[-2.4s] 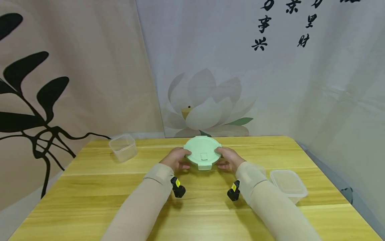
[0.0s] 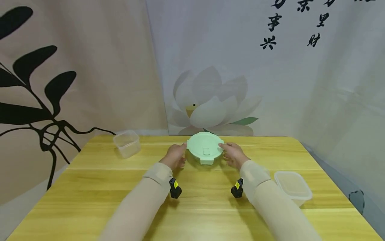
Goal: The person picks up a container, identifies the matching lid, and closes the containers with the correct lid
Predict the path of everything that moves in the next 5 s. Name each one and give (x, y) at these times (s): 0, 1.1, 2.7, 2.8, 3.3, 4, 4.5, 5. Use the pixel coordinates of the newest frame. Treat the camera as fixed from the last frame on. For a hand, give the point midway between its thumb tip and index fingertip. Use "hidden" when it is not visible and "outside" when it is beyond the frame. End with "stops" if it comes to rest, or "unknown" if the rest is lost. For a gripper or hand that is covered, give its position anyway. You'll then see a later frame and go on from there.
left hand: (180, 145) (133, 141) unknown
right hand: (220, 144) (217, 137) (174, 146) (172, 147) (173, 149) unknown

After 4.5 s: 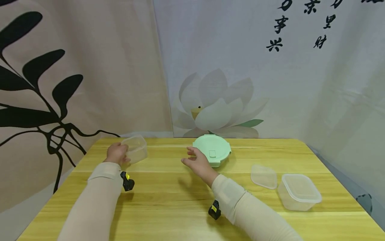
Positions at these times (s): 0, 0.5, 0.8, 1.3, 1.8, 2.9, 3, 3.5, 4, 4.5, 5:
small clear square container: (135, 149) (137, 150) (138, 152) (145, 154) (159, 157) (180, 168) (181, 169) (189, 178) (198, 185) (206, 191) (208, 195)
left hand: (119, 146) (122, 150) (121, 151) (130, 150) (145, 152) (165, 161) (167, 163) (173, 171) (182, 179) (190, 184) (192, 188)
right hand: (181, 153) (182, 153) (181, 155) (178, 156) (176, 159) (189, 164) (190, 165) (198, 173) (208, 179) (214, 185) (217, 190)

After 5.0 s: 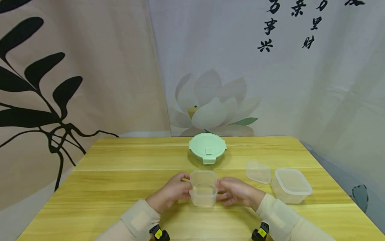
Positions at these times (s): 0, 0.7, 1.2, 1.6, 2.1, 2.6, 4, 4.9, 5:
small clear square container: (203, 188) (207, 188) (208, 188) (210, 188) stops
left hand: (189, 183) (192, 183) (194, 181) stops
right hand: (212, 185) (214, 185) (215, 185) (218, 184) (221, 180) (233, 164) (248, 153) (254, 166) (254, 167)

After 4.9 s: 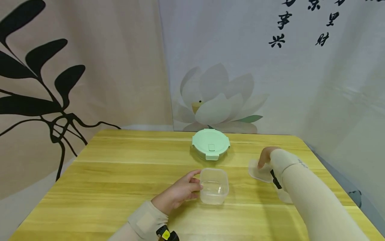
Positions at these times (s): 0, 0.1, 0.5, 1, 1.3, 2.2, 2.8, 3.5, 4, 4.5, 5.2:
small translucent square lid: (260, 171) (262, 171) (260, 171) (255, 172) (252, 173) (247, 174) stops
right hand: (257, 165) (258, 166) (258, 167) (251, 166) (248, 167) (245, 165) (245, 165) (244, 168) (243, 167) (245, 165) (246, 166)

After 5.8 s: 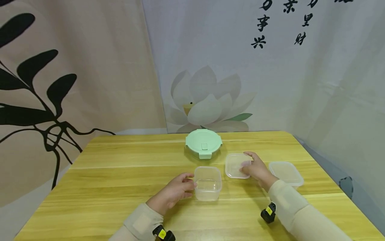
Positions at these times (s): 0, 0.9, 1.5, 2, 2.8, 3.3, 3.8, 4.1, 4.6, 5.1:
small translucent square lid: (238, 165) (234, 161) (234, 160) (227, 160) (212, 162) (212, 162) (210, 160) (208, 158) (203, 155) (202, 155)
left hand: (192, 180) (191, 179) (184, 170) (185, 162) (197, 158) (195, 161) (194, 159) (191, 157) (187, 154) (185, 153)
right hand: (239, 162) (235, 156) (236, 153) (228, 153) (213, 155) (211, 156) (211, 156) (213, 157) (219, 156) (217, 156)

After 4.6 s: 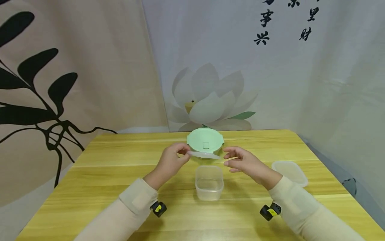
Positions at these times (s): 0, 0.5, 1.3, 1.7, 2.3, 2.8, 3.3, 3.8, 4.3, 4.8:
small translucent square lid: (204, 155) (202, 155) (203, 159) (203, 163) (205, 164) (207, 165) (208, 164) (207, 165) (206, 164) (205, 163)
left hand: (187, 154) (185, 153) (188, 157) (189, 158) (190, 162) (190, 162) (191, 163) (191, 164) (190, 161) (190, 157)
right hand: (220, 156) (218, 156) (212, 160) (211, 162) (212, 161) (214, 158) (216, 158) (216, 159) stops

